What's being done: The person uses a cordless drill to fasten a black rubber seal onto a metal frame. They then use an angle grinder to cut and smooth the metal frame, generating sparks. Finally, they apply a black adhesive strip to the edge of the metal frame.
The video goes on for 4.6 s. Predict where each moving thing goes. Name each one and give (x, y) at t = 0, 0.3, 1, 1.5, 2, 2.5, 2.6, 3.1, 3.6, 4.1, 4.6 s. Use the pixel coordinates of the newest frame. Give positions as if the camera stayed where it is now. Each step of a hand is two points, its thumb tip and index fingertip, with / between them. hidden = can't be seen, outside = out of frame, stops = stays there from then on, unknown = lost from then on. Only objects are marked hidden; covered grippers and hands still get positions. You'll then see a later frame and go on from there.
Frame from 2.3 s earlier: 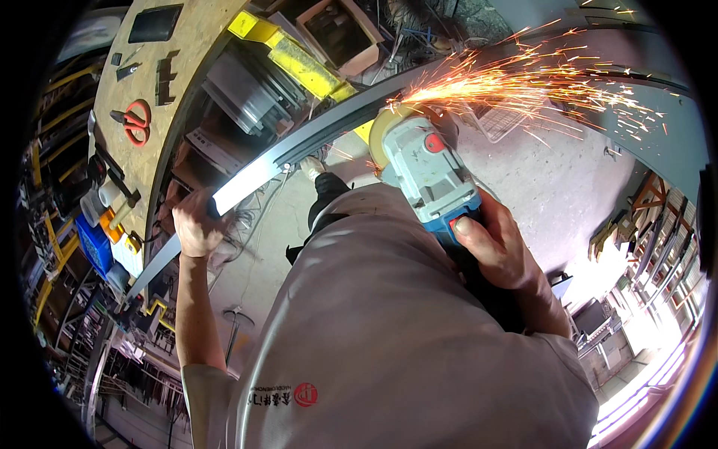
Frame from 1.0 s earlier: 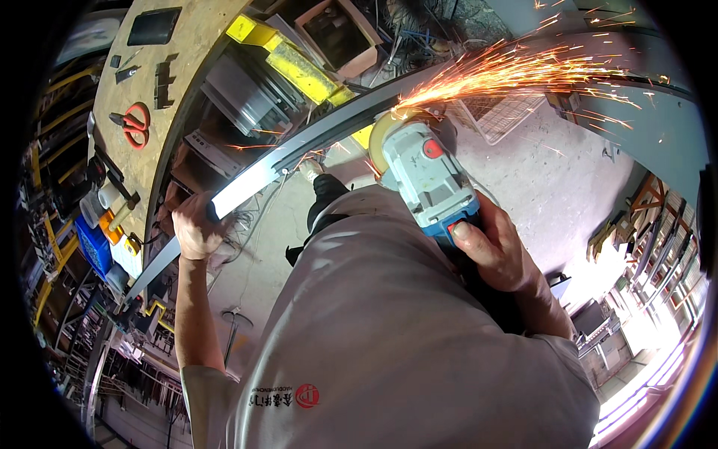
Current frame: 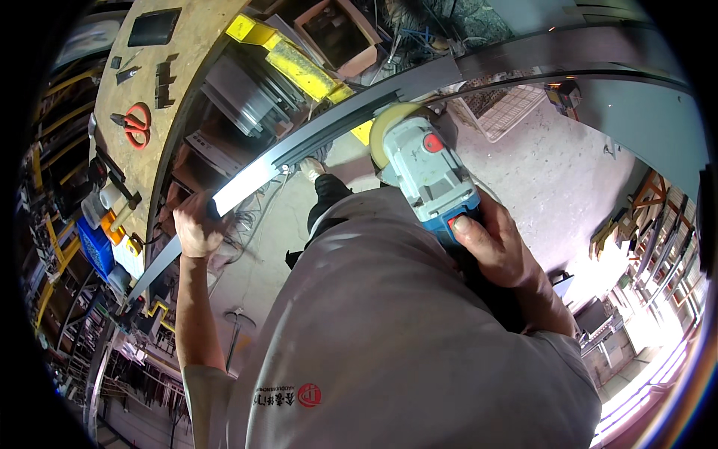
angle grinder: (439, 193) (404, 226) (343, 237) (341, 234) (342, 233) (343, 233) (344, 233) (344, 232) (341, 233) (343, 233) (337, 234)
right hand: (456, 220)/(447, 207) (420, 254)/(415, 232) (354, 263)/(361, 244) (351, 259)/(362, 244) (352, 258)/(364, 244) (354, 257)/(363, 241) (355, 257)/(365, 241) (355, 258)/(364, 238) (353, 259)/(363, 240) (354, 258)/(364, 240) (350, 258)/(357, 239)

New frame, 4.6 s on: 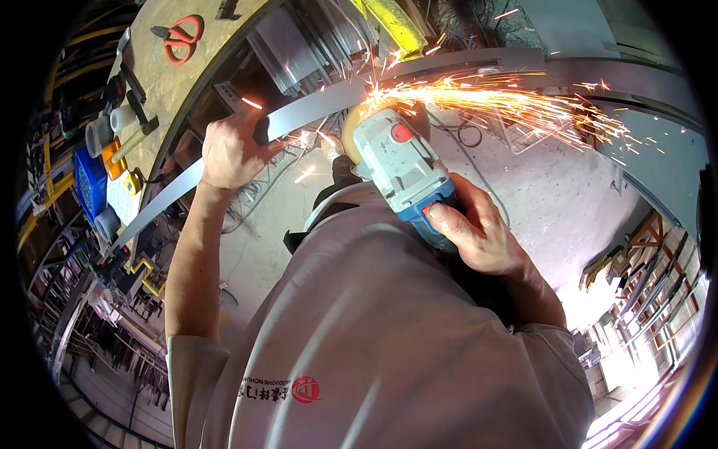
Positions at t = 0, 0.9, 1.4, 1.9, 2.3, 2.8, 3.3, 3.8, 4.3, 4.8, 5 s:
angle grinder: (412, 183) (420, 184) (422, 184) (425, 182) (421, 182) (420, 183) (423, 182) (421, 193) (427, 181) (450, 198) (394, 228)
long gray metal frame bar: (284, 119) (285, 119) (286, 120) (286, 121) (286, 120) (286, 121) (287, 122) (287, 122) (288, 121) (218, 158) (193, 177)
left hand: (272, 144)/(259, 128) (272, 144)/(261, 125) (278, 142)/(256, 133) (274, 143)/(257, 131) (275, 143)/(260, 127) (276, 143)/(261, 127) (287, 139)/(257, 134) (273, 145)/(263, 125) (273, 146)/(263, 124) (286, 142)/(275, 124) (246, 161)/(229, 151)
right hand: (429, 208)/(427, 195) (435, 209)/(433, 198) (438, 208)/(435, 195) (439, 207)/(435, 197) (435, 207)/(430, 196) (435, 208)/(431, 197) (438, 206)/(432, 193) (437, 217)/(432, 198) (443, 204)/(437, 188) (451, 256)/(454, 218) (408, 272)/(413, 251)

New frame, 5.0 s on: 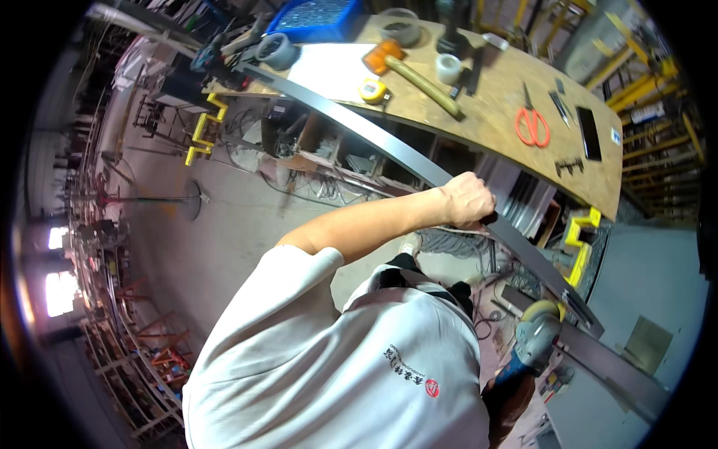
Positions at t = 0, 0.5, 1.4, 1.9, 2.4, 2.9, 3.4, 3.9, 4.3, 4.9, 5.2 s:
angle grinder: (527, 350) (474, 308) (318, 245) (321, 244) (298, 210) (282, 135) (286, 130) (290, 126) stops
long gray metal frame bar: (426, 171) (403, 146) (428, 168) (433, 148) (423, 140) (412, 134) stops
left hand: (473, 224)/(474, 206) (350, 126)/(352, 105) (266, 82)/(266, 74) (312, 89)/(315, 79) (311, 85)/(320, 75) (299, 86)/(308, 78) (299, 86)/(310, 77) (298, 85)/(311, 76) (298, 86)/(313, 76) (300, 86)/(309, 76) (300, 87)/(303, 76)
right hand: (502, 376)/(532, 366) (468, 335)/(466, 328) (308, 259)/(307, 254) (311, 259)/(303, 259) (288, 224)/(285, 226) (269, 141)/(274, 149) (274, 133)/(283, 148) (277, 130)/(285, 144) stops

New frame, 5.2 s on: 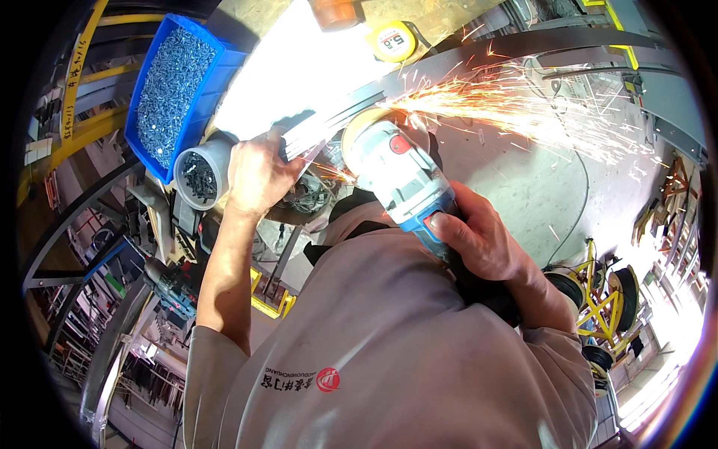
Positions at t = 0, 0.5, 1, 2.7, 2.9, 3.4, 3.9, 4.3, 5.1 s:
angle grinder: (416, 194) (416, 196) (417, 197) (425, 199) (421, 200) (420, 195) (423, 194) (430, 211) (378, 232)
long gray metal frame bar: (499, 47) (502, 47) (500, 49) (499, 48) (499, 51) (498, 50) (498, 51) (501, 53) (474, 62)
left hand: (301, 155)/(283, 144) (299, 157)/(282, 147) (301, 156)/(282, 146) (297, 158)/(283, 145) (297, 158)/(281, 148) (297, 158)/(280, 150) (295, 160)/(282, 145) (291, 162)/(290, 128) (281, 168)/(266, 137)
right hand: (433, 219)/(432, 210) (434, 220)/(431, 210) (436, 221)/(436, 213) (445, 227)/(443, 213) (441, 226)/(441, 215) (439, 220)/(437, 209) (440, 223)/(442, 215) (440, 240)/(438, 219) (393, 257)/(389, 241)

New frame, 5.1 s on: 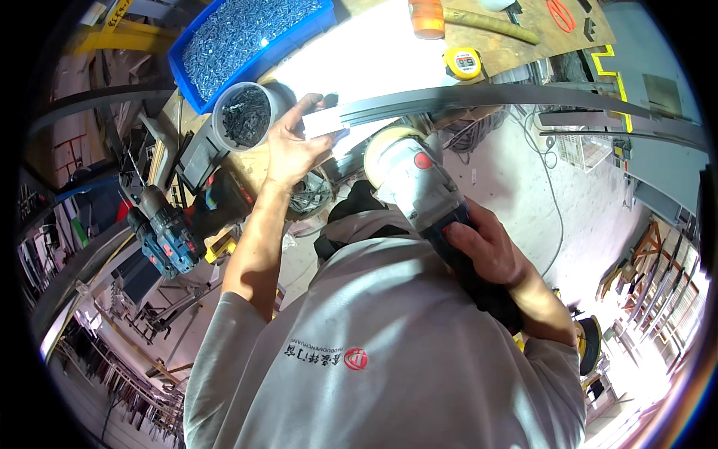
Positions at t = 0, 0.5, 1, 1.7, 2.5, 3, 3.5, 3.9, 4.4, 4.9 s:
angle grinder: (435, 208) (404, 213) (388, 211) (374, 211) stops
left hand: (334, 136)/(327, 103) (334, 136)/(337, 124) stops
right hand: (451, 229)/(438, 221) (419, 230)/(409, 227) (404, 228)/(395, 225) (388, 227)/(378, 212) (383, 226)/(377, 218) (379, 227)/(375, 218) (381, 229)/(379, 220) stops

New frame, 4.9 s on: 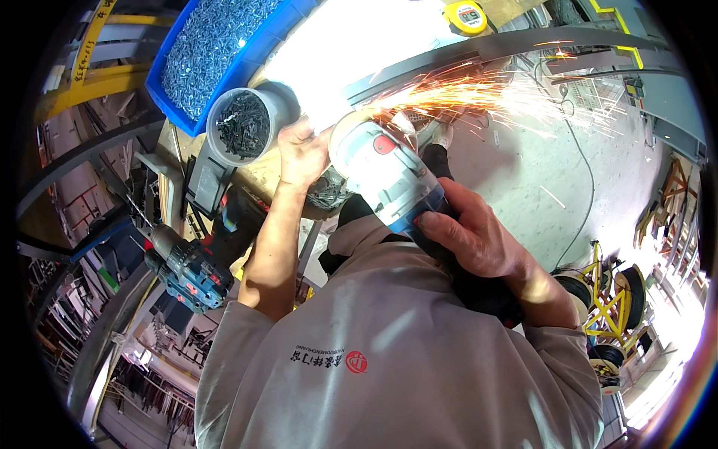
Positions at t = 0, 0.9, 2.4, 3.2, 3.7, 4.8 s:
angle grinder: (405, 201) (406, 201) (408, 198) (406, 199) (409, 197) (420, 193)
right hand: (423, 217)/(418, 205) (423, 219)/(421, 206) (425, 217)/(427, 210) (423, 219)/(425, 207) (425, 217)/(423, 205) (436, 209)/(431, 212)

